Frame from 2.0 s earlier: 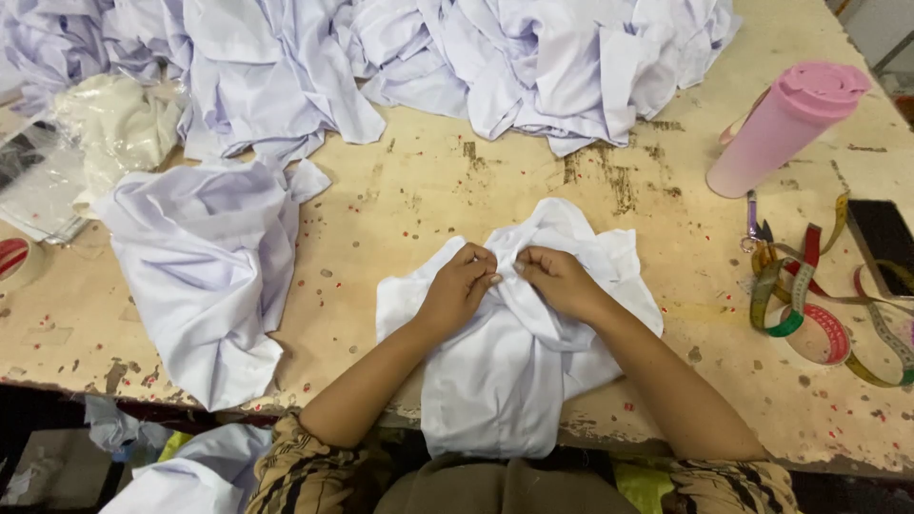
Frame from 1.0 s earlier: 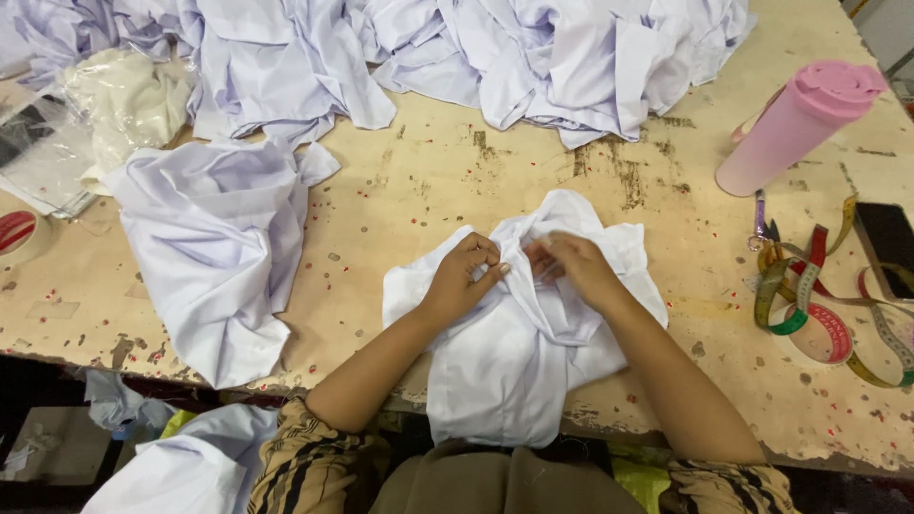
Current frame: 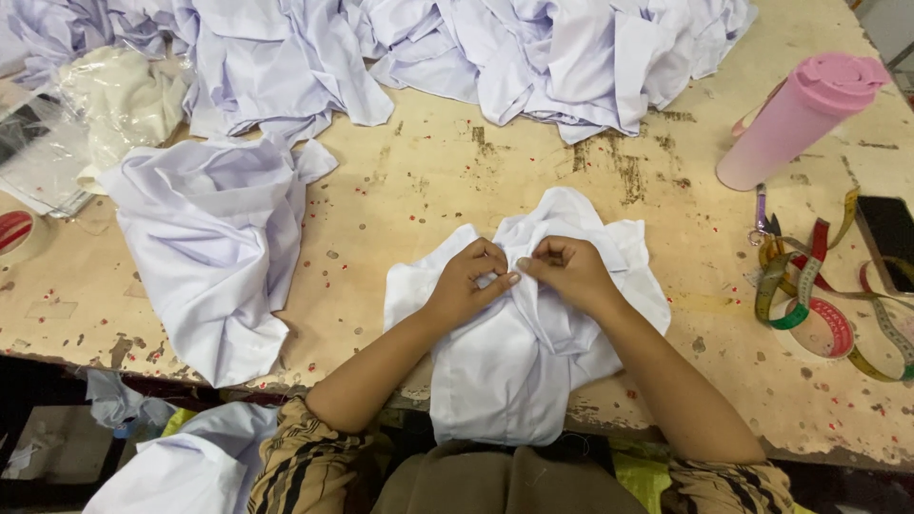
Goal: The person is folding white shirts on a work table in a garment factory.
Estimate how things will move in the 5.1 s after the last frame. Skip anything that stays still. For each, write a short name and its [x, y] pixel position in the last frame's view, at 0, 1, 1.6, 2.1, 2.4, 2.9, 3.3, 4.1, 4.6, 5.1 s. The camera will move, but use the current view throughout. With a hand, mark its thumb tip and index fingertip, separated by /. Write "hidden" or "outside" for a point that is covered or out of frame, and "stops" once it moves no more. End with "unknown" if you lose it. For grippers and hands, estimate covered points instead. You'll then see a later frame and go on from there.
white shirt: [524, 320] [530, 315] [530, 306] [506, 197] [507, 162] [517, 223] [512, 224] [522, 244] stops
left hand: [515, 277]/[504, 283] [462, 255]/[473, 224] [474, 269]/[475, 237] [422, 126]/[420, 87] [429, 211]/[439, 183] [489, 281]/[496, 269] [489, 297]/[487, 273] [428, 313]/[422, 299] [416, 305]/[405, 306] [411, 314]/[419, 288]
right hand: [523, 263]/[528, 263] [639, 258]/[646, 226] [590, 160]/[613, 149] [625, 54]/[625, 43] [645, 177]/[650, 166] [518, 305]/[530, 276] [524, 287]/[518, 277] [575, 274]/[574, 268] [572, 284]/[581, 271] [540, 299]/[542, 287]

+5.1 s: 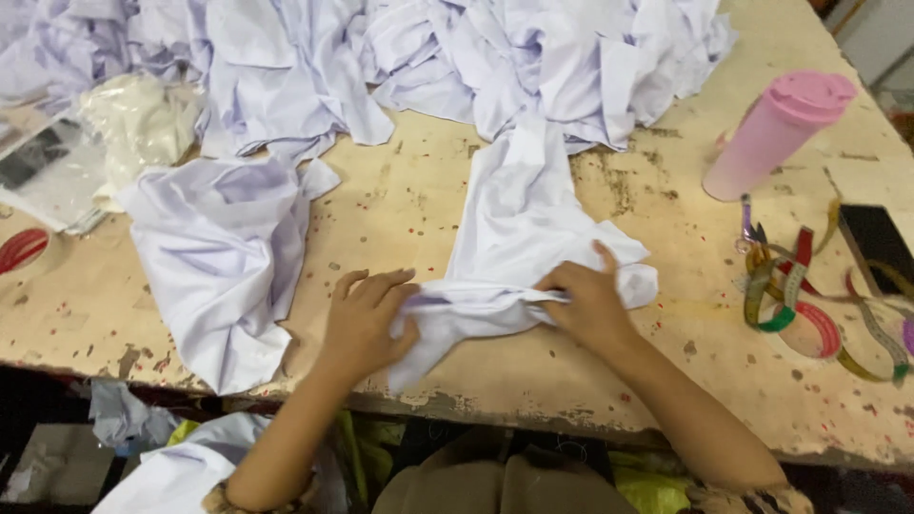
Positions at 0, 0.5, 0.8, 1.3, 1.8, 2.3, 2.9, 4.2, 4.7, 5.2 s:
white shirt: [521, 250] [506, 256] [508, 261] [505, 262] [497, 263] [506, 267] [505, 272] [516, 265] [508, 263] [510, 260]
left hand: [410, 315]/[417, 290] [450, 306]/[457, 293] [450, 283]/[458, 274] [442, 257]/[452, 248] [424, 258]/[435, 252] [432, 270]/[446, 263] [448, 271]/[446, 262] [457, 272]/[450, 267] stops
right hand: [534, 301]/[535, 289] [510, 330]/[509, 299] [585, 271]/[596, 291] [633, 197]/[620, 197] [602, 196]/[599, 192] [626, 227]/[638, 220] [601, 226]/[621, 215] [605, 284]/[595, 265] [567, 243]/[577, 231] [561, 243]/[571, 217]

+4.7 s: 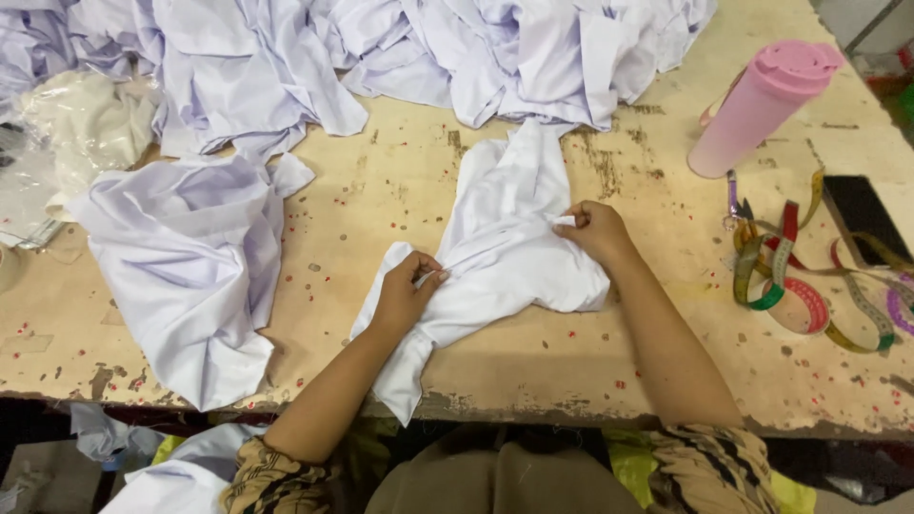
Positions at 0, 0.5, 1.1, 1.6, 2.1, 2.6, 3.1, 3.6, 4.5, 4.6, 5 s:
white shirt: [497, 257] [498, 255] [507, 265] [490, 270] [451, 281] [455, 275] [459, 255] [458, 253] [462, 255] stops
left hand: [445, 273]/[438, 269] [447, 273]/[441, 268] [419, 276]/[415, 272] [491, 292]/[488, 275] [370, 271]/[364, 266] [391, 272]/[387, 265] [423, 239]/[423, 228] [409, 238]/[410, 224] [409, 237]/[410, 230] [412, 242]/[417, 232] [426, 247]/[427, 236]
right hand: [556, 233]/[565, 219] [549, 233]/[558, 205] [598, 233]/[613, 219] [495, 298]/[506, 265] [533, 278]/[527, 262] [531, 291]/[525, 276] [486, 300]/[473, 281] [500, 265]/[497, 249] [499, 256]/[488, 250] [496, 267]/[492, 250] [513, 261]/[511, 261]

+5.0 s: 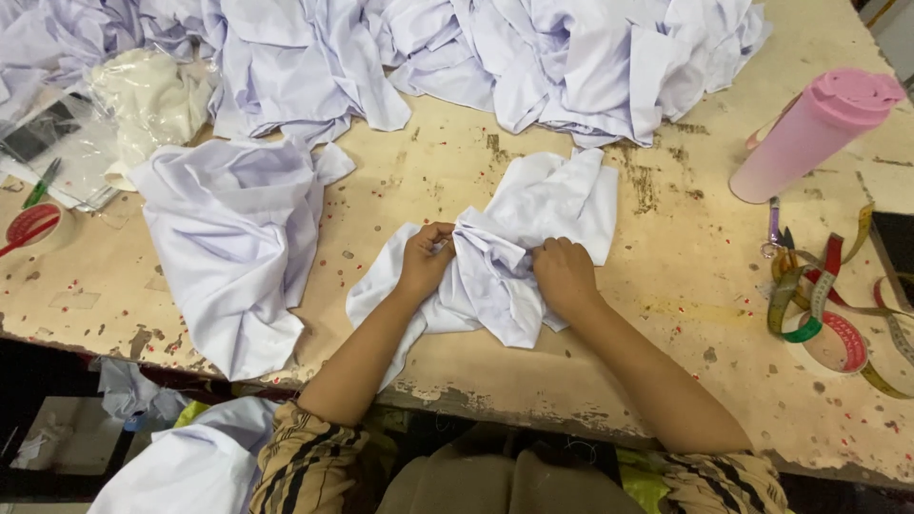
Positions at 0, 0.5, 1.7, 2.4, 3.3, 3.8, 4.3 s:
left hand: [460, 242]/[462, 231] [451, 233]/[453, 227] [451, 235]/[449, 224] [482, 253]/[474, 236] [490, 261]/[487, 250] [455, 236]/[457, 236] [453, 239]/[455, 240]
right hand: [544, 264]/[542, 265] [585, 261]/[574, 252] [526, 262]/[510, 254] [495, 259]/[505, 249] [502, 253]/[504, 243] [574, 289]/[581, 272] [565, 274]/[571, 267]

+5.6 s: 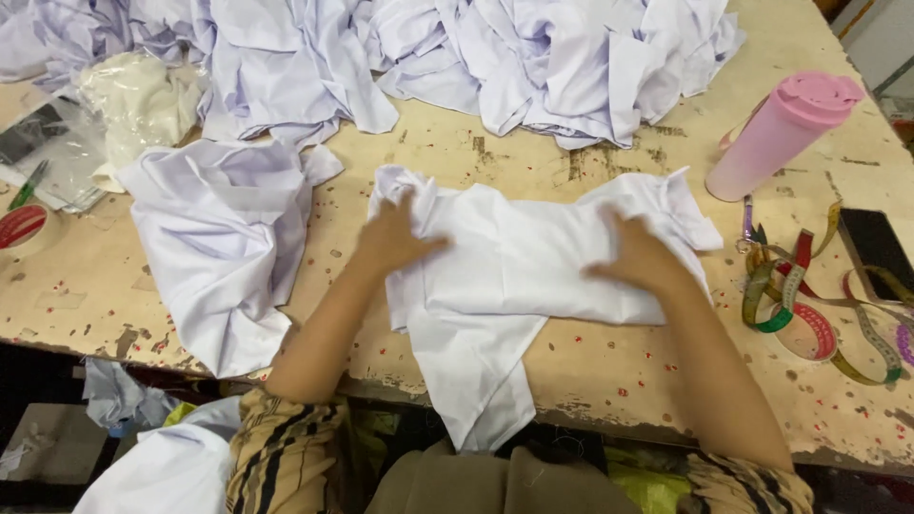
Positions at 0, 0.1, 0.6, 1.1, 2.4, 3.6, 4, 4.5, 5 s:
white shirt: [514, 271] [509, 271] [525, 198] [524, 194] [526, 304] [519, 295] [530, 293] [526, 258] [475, 238]
left hand: [449, 243]/[410, 190] [436, 242]/[432, 216] [467, 239]/[462, 210] [433, 282]/[420, 262] [410, 208]/[410, 194] [414, 276]/[389, 221] [372, 399]/[394, 367] [384, 272]/[349, 218] [375, 272]/[389, 234]
right hand: [586, 270]/[604, 207] [589, 248]/[587, 236] [572, 226]/[587, 200] [615, 283]/[622, 245] [649, 231]/[640, 222] [633, 256]/[652, 210] [631, 413]/[611, 390] [658, 299]/[708, 237] [545, 242]/[513, 208]

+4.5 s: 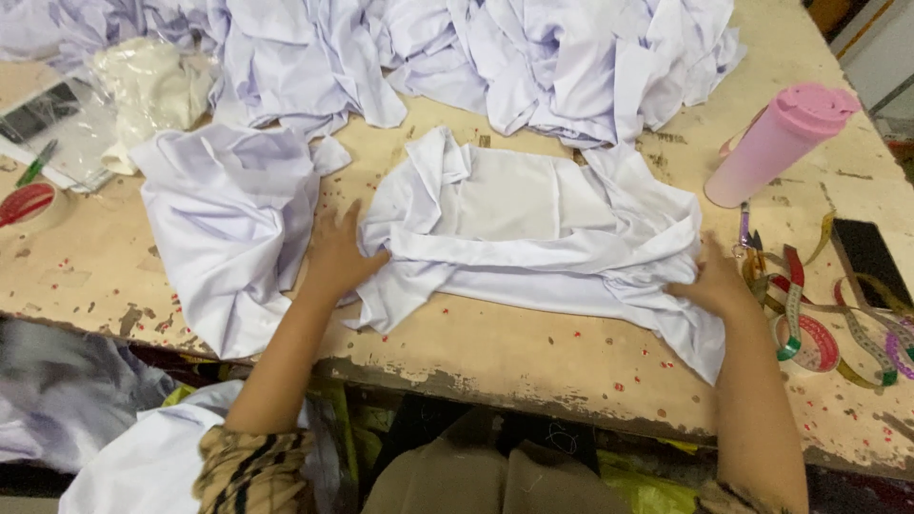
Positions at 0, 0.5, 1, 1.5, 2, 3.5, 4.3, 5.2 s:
white shirt: [531, 243] [484, 216] [483, 180] [467, 215] [257, 159] [240, 173] [345, 184] [270, 184]
white shirt: hidden hidden hidden hidden hidden [565, 130] [543, 239] [524, 259]
left hand: [388, 254]/[355, 200] [380, 254]/[395, 217] [427, 157]/[382, 115] [441, 201]/[434, 181] [207, 173]/[164, 165] [252, 193]/[202, 160] [431, 246]/[444, 233] [271, 190]/[217, 130]
right hand: [658, 289]/[709, 231] [551, 226]/[521, 192] [600, 154]/[610, 125] [557, 219]/[558, 191] [567, 212]/[572, 188] [511, 217]/[512, 209] [674, 180]/[715, 115] [630, 200]/[678, 169]

